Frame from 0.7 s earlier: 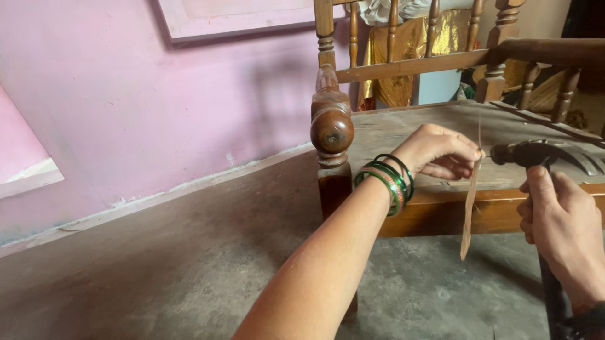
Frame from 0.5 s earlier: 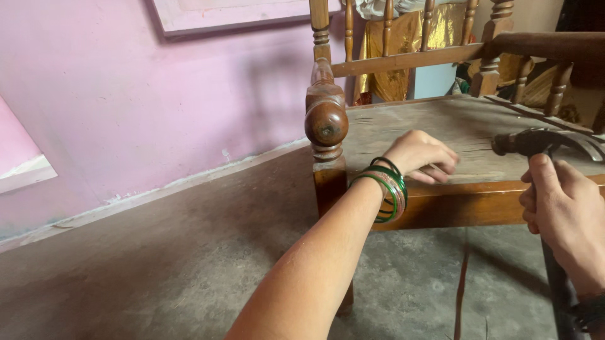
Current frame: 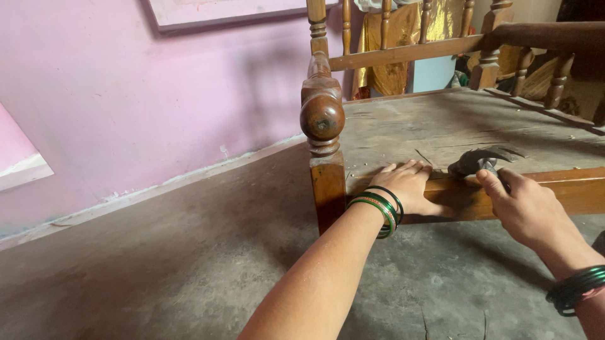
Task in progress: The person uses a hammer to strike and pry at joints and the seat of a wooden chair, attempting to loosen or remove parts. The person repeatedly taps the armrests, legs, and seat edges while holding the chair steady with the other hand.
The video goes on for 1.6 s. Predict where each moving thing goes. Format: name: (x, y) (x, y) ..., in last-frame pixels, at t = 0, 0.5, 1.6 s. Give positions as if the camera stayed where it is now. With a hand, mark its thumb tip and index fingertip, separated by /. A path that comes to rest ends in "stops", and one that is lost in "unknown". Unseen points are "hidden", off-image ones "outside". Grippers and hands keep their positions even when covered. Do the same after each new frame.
claw hammer with dark handle: (492, 172) (518, 173) (559, 186)
left hand: (449, 216)/(428, 163) (447, 221)/(427, 162) (499, 256)/(497, 180)
right hand: (485, 174)/(501, 192) (512, 175)/(519, 190) (551, 184)/(549, 209)

